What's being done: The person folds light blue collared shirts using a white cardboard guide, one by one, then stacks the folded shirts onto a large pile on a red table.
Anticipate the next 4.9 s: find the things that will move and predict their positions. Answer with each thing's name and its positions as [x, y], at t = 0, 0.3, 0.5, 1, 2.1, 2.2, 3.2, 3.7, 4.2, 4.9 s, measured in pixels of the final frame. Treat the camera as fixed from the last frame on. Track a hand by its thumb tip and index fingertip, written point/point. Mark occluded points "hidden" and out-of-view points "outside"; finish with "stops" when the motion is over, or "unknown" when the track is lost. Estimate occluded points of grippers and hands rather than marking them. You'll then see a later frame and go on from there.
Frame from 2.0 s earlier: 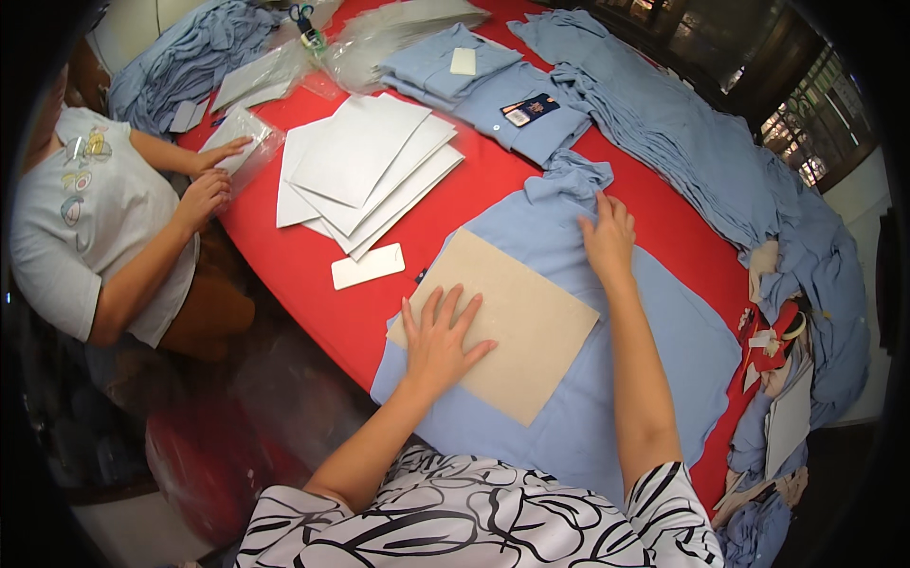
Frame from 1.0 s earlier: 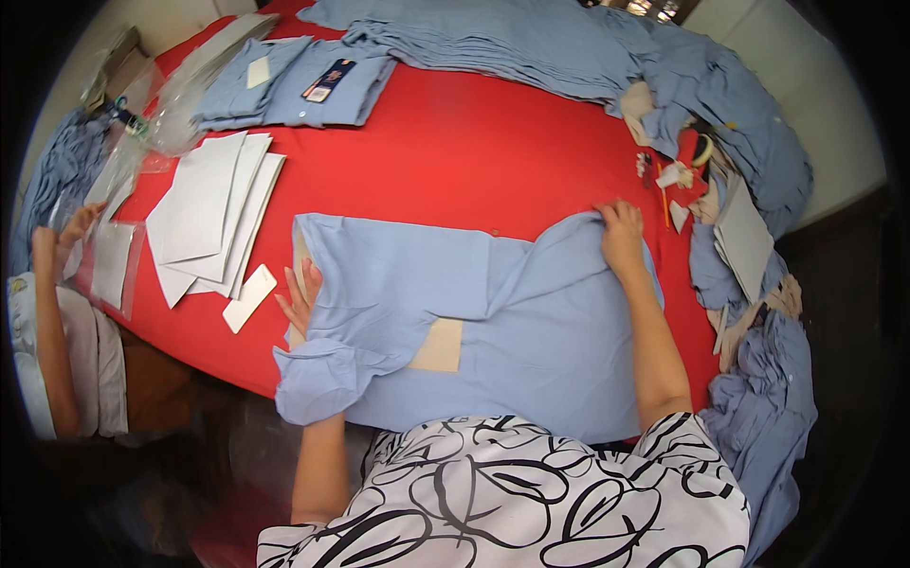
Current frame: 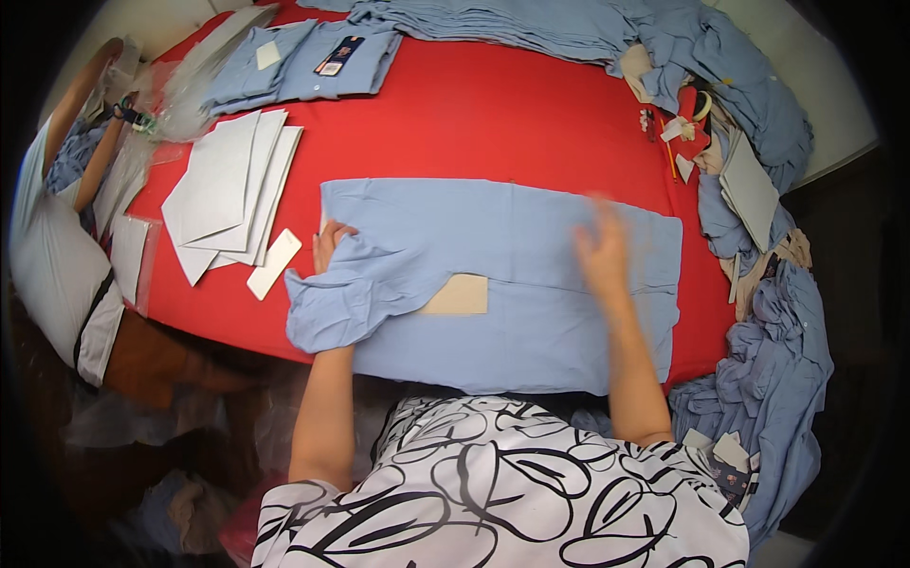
light blue shirt: [498, 281] [492, 277] [502, 284] [511, 286] [496, 284] [488, 280] [514, 253] [518, 255] [526, 257] [520, 264]
beige cardboard sheet: [455, 295] [457, 292] [410, 304] [411, 285] [383, 285] hidden hidden hidden hidden hidden
left hand: [365, 253]/[349, 236] [371, 252]/[353, 232] [383, 258]/[351, 235] [393, 256]/[356, 226] [340, 215]/[358, 230] [331, 199]/[353, 229] [328, 225]/[323, 216] [321, 228]/[313, 222] stops
right hand: [562, 242]/[578, 208] [317, 336]/[308, 311] [446, 258]/[444, 249] [567, 247]/[574, 230] [414, 354]/[409, 348] [446, 214]/[448, 207] [677, 248]/[677, 249] [662, 314]/[657, 315] [632, 286]/[635, 285] [694, 352]/[700, 352]

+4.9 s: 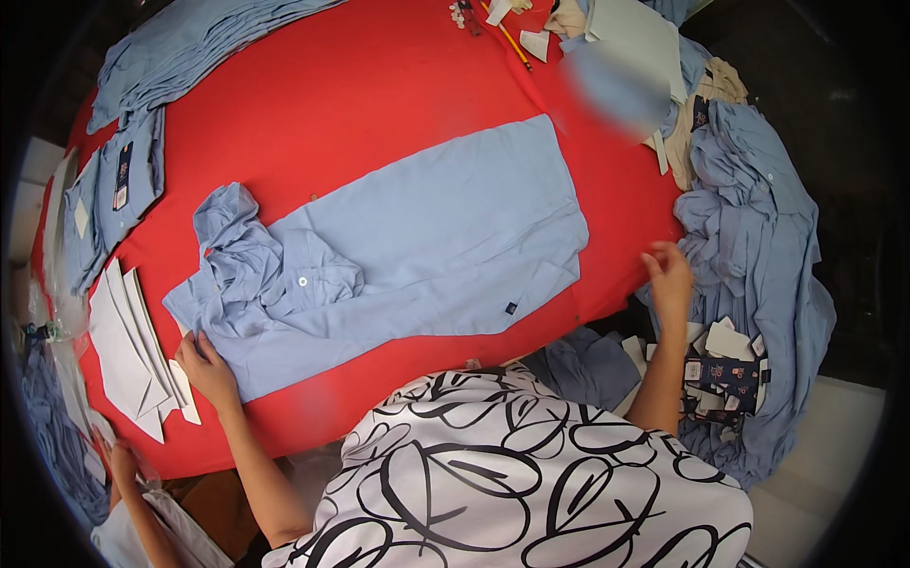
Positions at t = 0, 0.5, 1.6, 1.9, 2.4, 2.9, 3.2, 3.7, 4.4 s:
light blue shirt: [391, 256] [376, 253] [291, 301] [314, 272] [348, 271] [360, 263] [326, 282] [305, 292] [252, 320]
beige cardboard sheet: hidden hidden [182, 323] [179, 314] [188, 368] [189, 358] [194, 361] [188, 364] [181, 331]
left hand: [199, 334]/[193, 333] [201, 333]/[193, 331] [225, 326]/[207, 323] [207, 314]/[204, 317] [262, 320]/[228, 294] [282, 301]/[242, 274] [285, 298]/[245, 272] [268, 304]/[230, 280] [198, 346]/[193, 346]
right hand: [641, 255]/[650, 250] [581, 173]/[583, 173] [192, 277]/[185, 269] [331, 348]/[324, 349] [569, 197]/[595, 178] [564, 195]/[578, 194] [489, 199]/[497, 171] [443, 227]/[464, 212] [310, 323]/[302, 295]

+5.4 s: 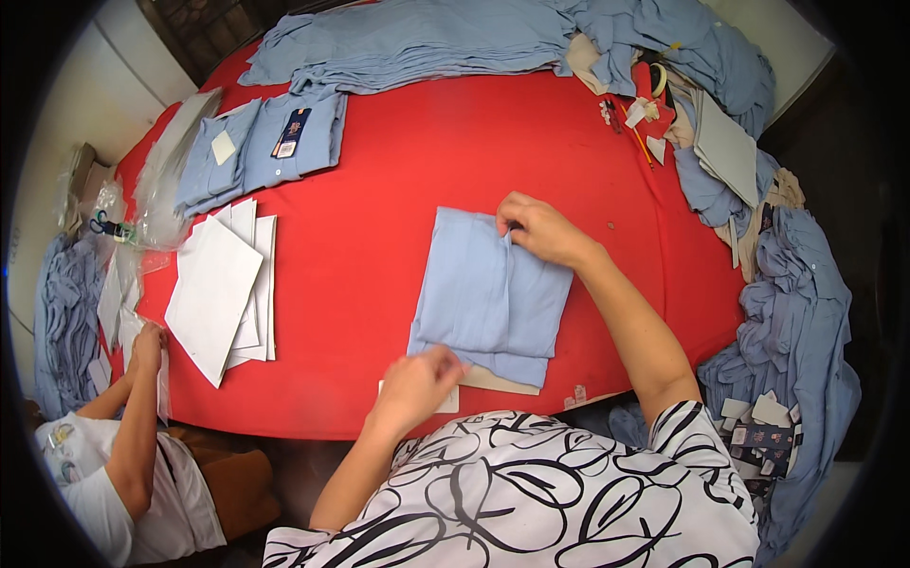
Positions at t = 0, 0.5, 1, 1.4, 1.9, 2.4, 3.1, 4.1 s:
light blue shirt: [491, 295] [493, 318] [483, 315] [488, 318] [487, 323] stops
beige cardboard sheet: [498, 381] [494, 389] [491, 397] [489, 403] [484, 403] [490, 408] hidden hidden
left hand: [462, 366]/[444, 350] [457, 253]/[450, 250] [432, 251]/[418, 243] [443, 373]/[429, 376] [441, 395]/[430, 387] [443, 401]/[434, 388] [455, 397]/[459, 364] [442, 398]/[410, 373]
right hand: [515, 235]/[508, 230] [543, 252]/[537, 247] [535, 258]/[536, 244] [542, 363]/[553, 367] [532, 385]/[551, 388] [537, 388]/[539, 379] [526, 391]/[551, 373] [544, 394]/[539, 377]

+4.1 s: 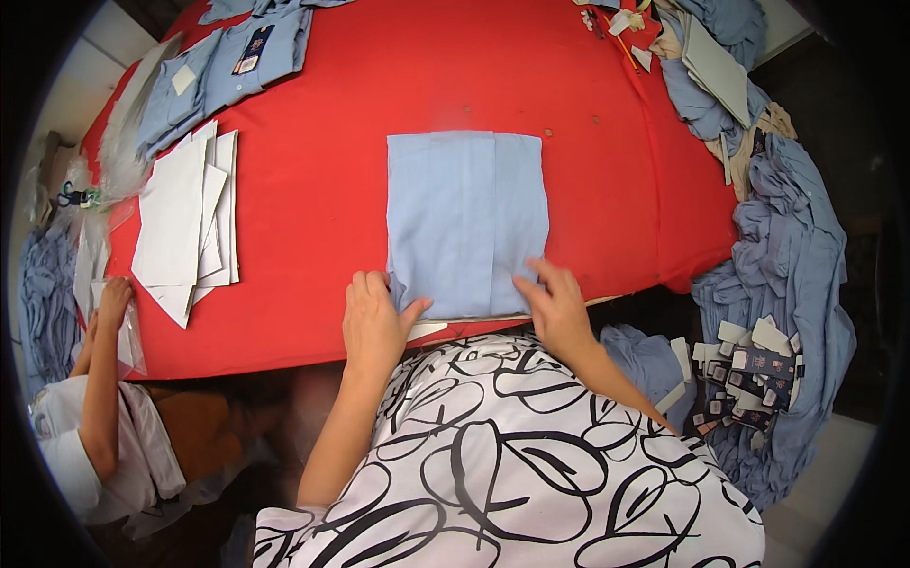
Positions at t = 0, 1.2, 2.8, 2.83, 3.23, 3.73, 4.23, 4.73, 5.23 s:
light blue shirt: [466, 224] [437, 189] [410, 173] [398, 163] [226, 32] [253, 61] [254, 35] [248, 44] [248, 44]
light blue shirt: hidden outside outside outside outside outside outside [536, 88] [575, 226]
beige cardboard sheet: hidden [431, 111] [420, 97] [410, 90] outside [258, 6] outside hidden hidden
left hand: [420, 305]/[383, 278] [360, 124]/[369, 104] [351, 123]/[347, 108] [343, 118]/[339, 101] [178, 10]/[179, 0] [208, 42]/[201, 30] [321, 36]/[300, 18] [410, 84]/[404, 50] [325, 392]/[320, 385]
right hand: [534, 296]/[526, 277] [496, 107]/[490, 109] [482, 151]/[470, 103] [475, 144]/[463, 96] outside outside outside [545, 140]/[548, 131] [687, 248]/[683, 232]

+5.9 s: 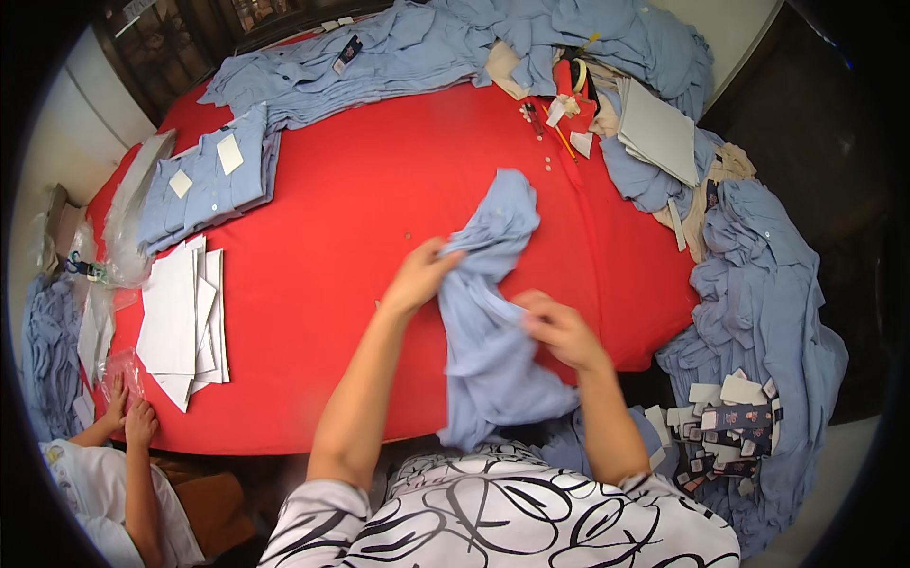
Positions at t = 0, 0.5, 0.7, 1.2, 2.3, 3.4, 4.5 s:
light blue shirt: [491, 327] [425, 250] [439, 261] [418, 257] [423, 267] [416, 288] [362, 272]
left hand: [460, 256]/[454, 256] [232, 75]/[206, 72] [329, 243]/[307, 210] [337, 355]/[311, 320] [278, 358]/[270, 371] [309, 395]/[278, 375] [226, 255]/[221, 248]
right hand: [526, 326]/[523, 324] [568, 85]/[548, 86] [546, 187]/[538, 178] [509, 160]/[531, 135] [610, 264]/[620, 265] [569, 306]/[578, 276] [507, 171]/[514, 152]

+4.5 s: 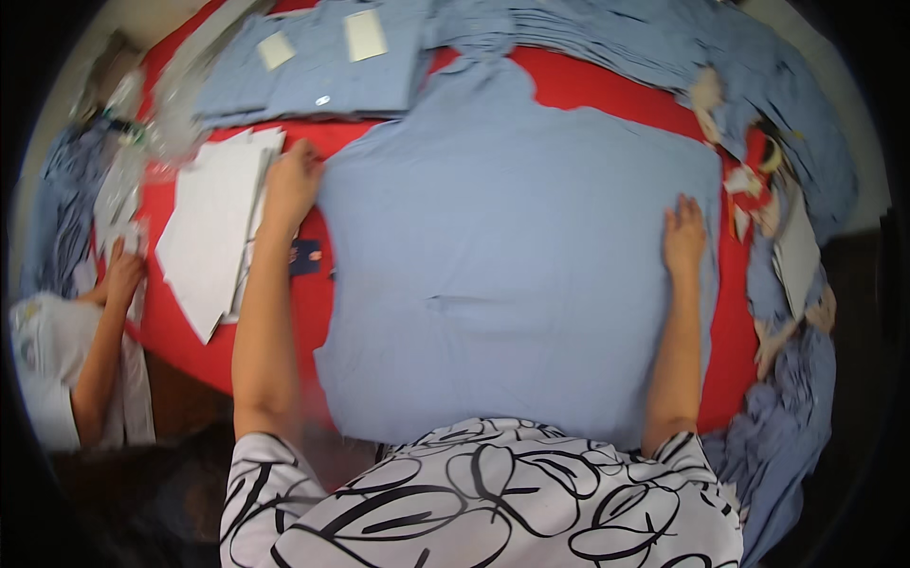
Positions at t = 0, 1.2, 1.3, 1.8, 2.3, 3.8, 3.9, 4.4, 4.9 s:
light blue shirt: [505, 270] [486, 306] [486, 306] [486, 306] [468, 332] [487, 298] [487, 298] [492, 300] [520, 270]
beige cardboard sheet: [796, 256] [810, 244] [787, 214] [418, 283] [404, 282] [391, 287] stops
left hand: [319, 167]/[314, 156] [346, 245]/[327, 207] [329, 267]/[314, 230] [331, 241]/[324, 203] [315, 355]/[302, 360] [368, 333]/[348, 313] [334, 351]/[316, 341] [320, 343]/[305, 326] [412, 312]/[371, 271]
right hand: [668, 211]/[681, 195] [818, 251]/[822, 251] [809, 219]/[811, 213] [515, 230]/[503, 218] [487, 212]/[471, 203] [446, 286]/[461, 219] [444, 289]/[459, 219] [443, 297]/[460, 218] [375, 182]/[373, 170]

